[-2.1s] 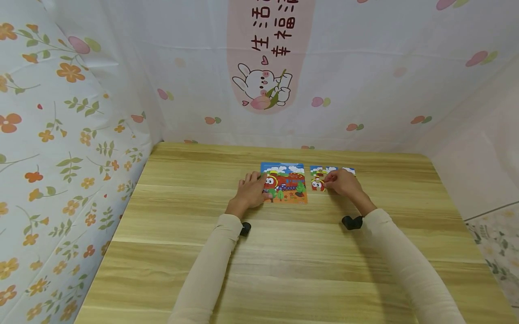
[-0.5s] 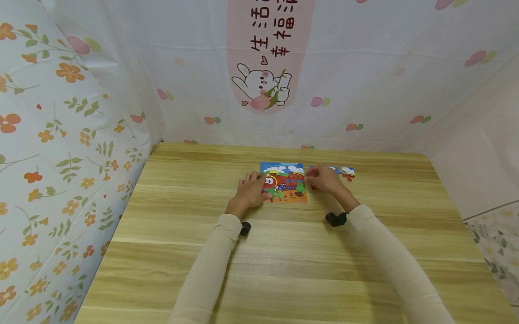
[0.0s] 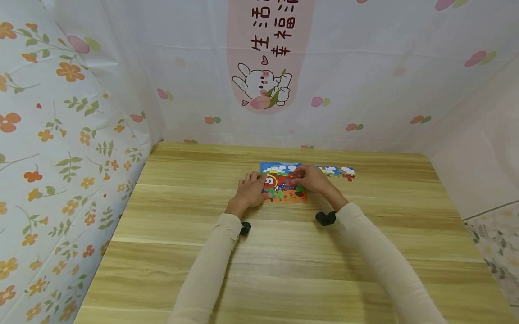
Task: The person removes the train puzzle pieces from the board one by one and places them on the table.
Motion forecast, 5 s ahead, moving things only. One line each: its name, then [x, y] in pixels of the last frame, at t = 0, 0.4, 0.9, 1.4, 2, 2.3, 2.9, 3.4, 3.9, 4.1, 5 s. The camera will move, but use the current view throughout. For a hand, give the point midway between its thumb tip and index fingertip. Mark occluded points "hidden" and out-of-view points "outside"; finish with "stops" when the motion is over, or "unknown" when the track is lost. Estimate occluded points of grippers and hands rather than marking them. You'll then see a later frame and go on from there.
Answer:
red puzzle piece with blue wheels: [282, 184] [282, 184] [283, 183] [282, 184] [283, 183] [282, 182] [288, 182] [304, 181] [316, 181] [322, 182] [335, 184]
right hand: [295, 179] [288, 182] [288, 183] [288, 184] [290, 182] [288, 177] [297, 173] [310, 172] [324, 174] [329, 175] [345, 180]

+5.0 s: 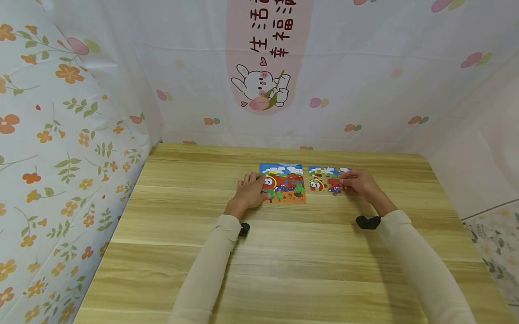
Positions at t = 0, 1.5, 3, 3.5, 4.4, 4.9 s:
right hand: [344, 180] [341, 183] [340, 180] [326, 179] [300, 184] [300, 184]

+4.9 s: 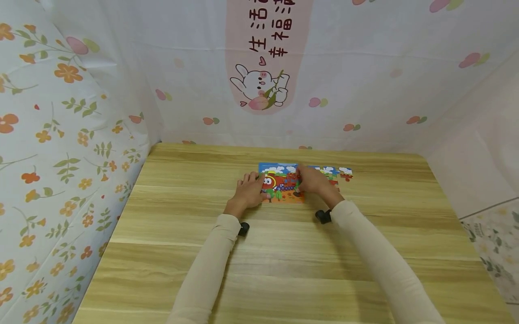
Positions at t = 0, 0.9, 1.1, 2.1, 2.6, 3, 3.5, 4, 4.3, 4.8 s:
red and green train carriage puzzle piece: [294, 182] [294, 180] [297, 180] [335, 176] [347, 180] [351, 185] [349, 186] stops
right hand: [299, 184] [300, 178] [305, 177] [345, 173] [359, 179] [361, 183] [358, 184] stops

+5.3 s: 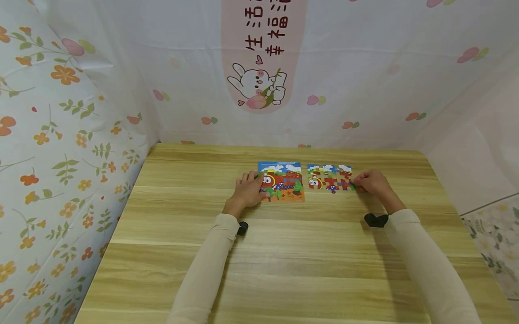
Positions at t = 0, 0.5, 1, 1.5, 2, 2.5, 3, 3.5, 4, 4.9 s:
green cactus corner puzzle piece: [268, 194] [268, 194] [268, 194] [268, 194] [268, 194] [267, 194] [267, 192] [268, 191] [284, 189] [313, 192]
right hand: [358, 182] [347, 178] [328, 180] [304, 182] [280, 187] [274, 189] [274, 188] [275, 186] [291, 182] [320, 188]

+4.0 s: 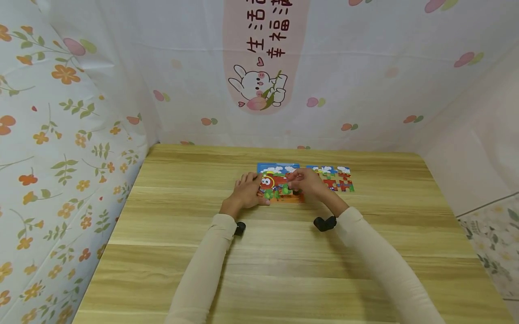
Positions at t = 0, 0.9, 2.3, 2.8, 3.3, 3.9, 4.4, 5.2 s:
green cactus corner puzzle piece: [284, 190] [313, 194] [317, 199] stops
right hand: [291, 183] [319, 189] [325, 197] [324, 194] [311, 189] [291, 191] [283, 193] [285, 195]

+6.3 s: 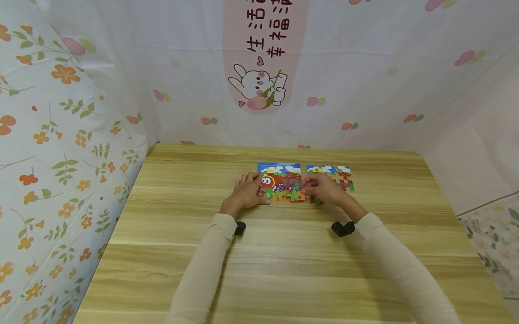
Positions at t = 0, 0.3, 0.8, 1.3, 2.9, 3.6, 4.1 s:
orange desert edge puzzle piece: [298, 196] [306, 196] [320, 197] [331, 197] [335, 200] stops
right hand: [304, 189] [314, 190] [327, 190] [342, 192] [344, 197] [343, 196] [339, 190]

